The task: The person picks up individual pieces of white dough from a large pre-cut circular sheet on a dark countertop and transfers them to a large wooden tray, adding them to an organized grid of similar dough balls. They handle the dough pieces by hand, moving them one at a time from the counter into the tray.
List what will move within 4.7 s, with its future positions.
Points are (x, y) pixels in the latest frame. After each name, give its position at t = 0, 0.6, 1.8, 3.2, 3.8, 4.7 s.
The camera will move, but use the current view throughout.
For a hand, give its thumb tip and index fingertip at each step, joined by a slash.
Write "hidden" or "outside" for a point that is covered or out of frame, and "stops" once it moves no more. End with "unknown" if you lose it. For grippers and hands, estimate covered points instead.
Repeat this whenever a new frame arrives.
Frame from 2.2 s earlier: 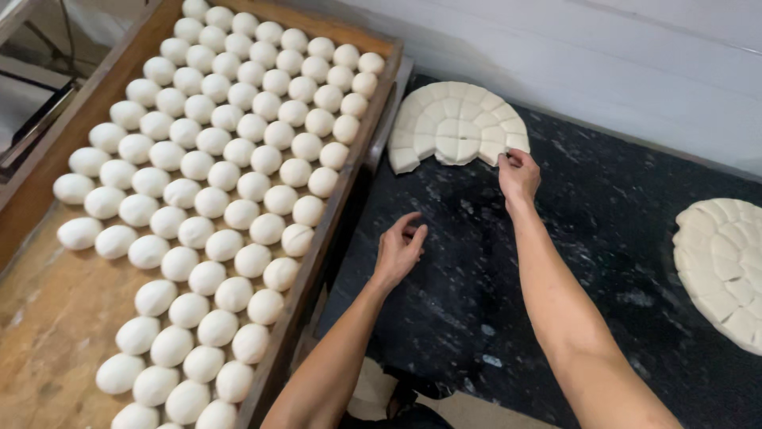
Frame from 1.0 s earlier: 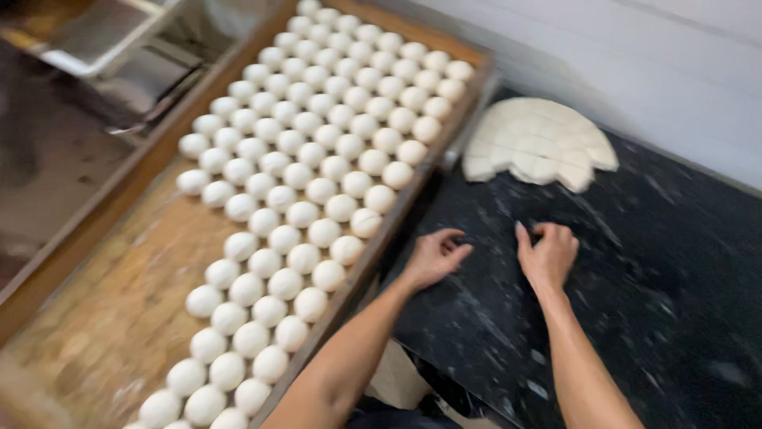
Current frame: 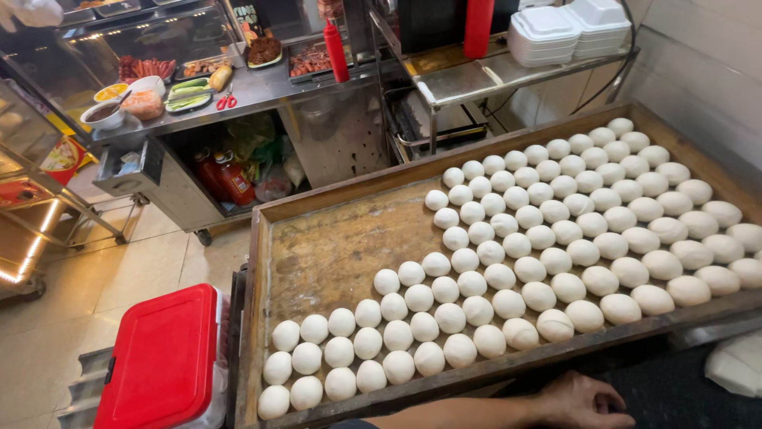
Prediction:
white dough piece: hidden outside (613, 327) (440, 178) stops
left hand: (626, 426)/(615, 413) outside/(634, 428) (509, 249)/(517, 248) outside outside (629, 424)/(624, 409)
right hand: (690, 385)/(704, 401) outside (604, 341)/(624, 316) outside outside unknown

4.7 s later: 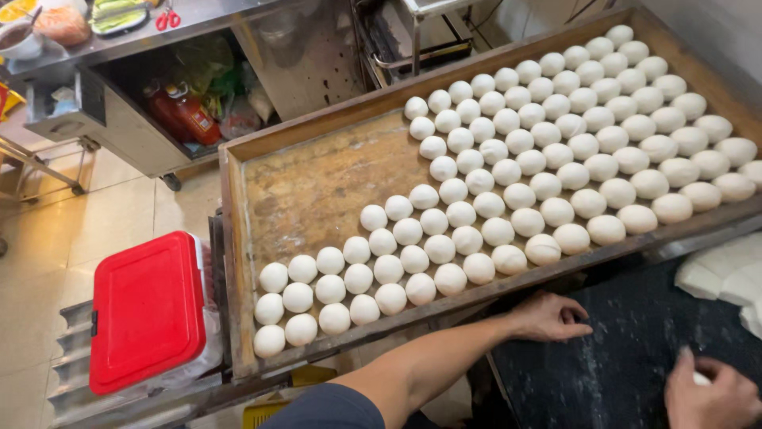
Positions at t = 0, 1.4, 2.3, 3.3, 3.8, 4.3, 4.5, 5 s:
white dough piece: hidden (653, 408) (524, 230) (440, 176) stops
white dough piece: (738, 290) (738, 290) (738, 290) (745, 290) outside outside (732, 424) (669, 373)
left hand: (587, 334)/(583, 321) (586, 333)/(580, 318) (465, 216)/(472, 212) (610, 302)/(615, 295) unknown

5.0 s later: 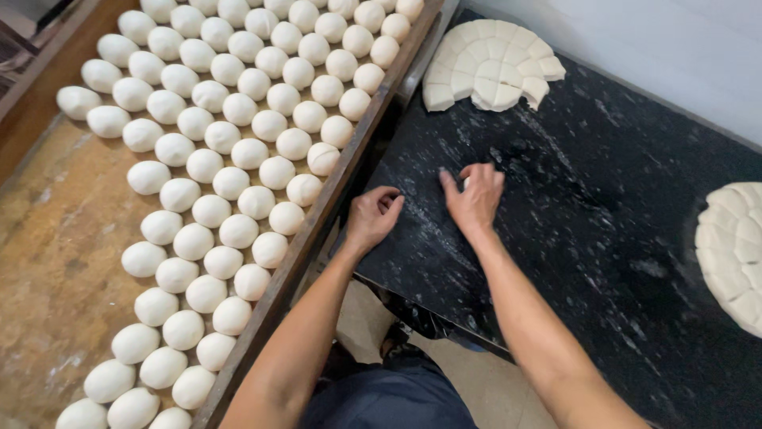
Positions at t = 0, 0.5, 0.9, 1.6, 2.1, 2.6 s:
white dough piece: (466, 184) (472, 192) (484, 203) (471, 178) (494, 175) (421, 139)
left hand: (402, 200)/(398, 193) (404, 205)/(397, 198) (404, 206)/(397, 198) (404, 208)/(398, 198) (409, 201)/(409, 188) (211, 190)/(216, 177)
right hand: (448, 178)/(465, 179) (451, 184)/(465, 185) (466, 197)/(476, 195) (457, 175)/(470, 176) (477, 172)/(489, 175) (397, 169)/(398, 137)

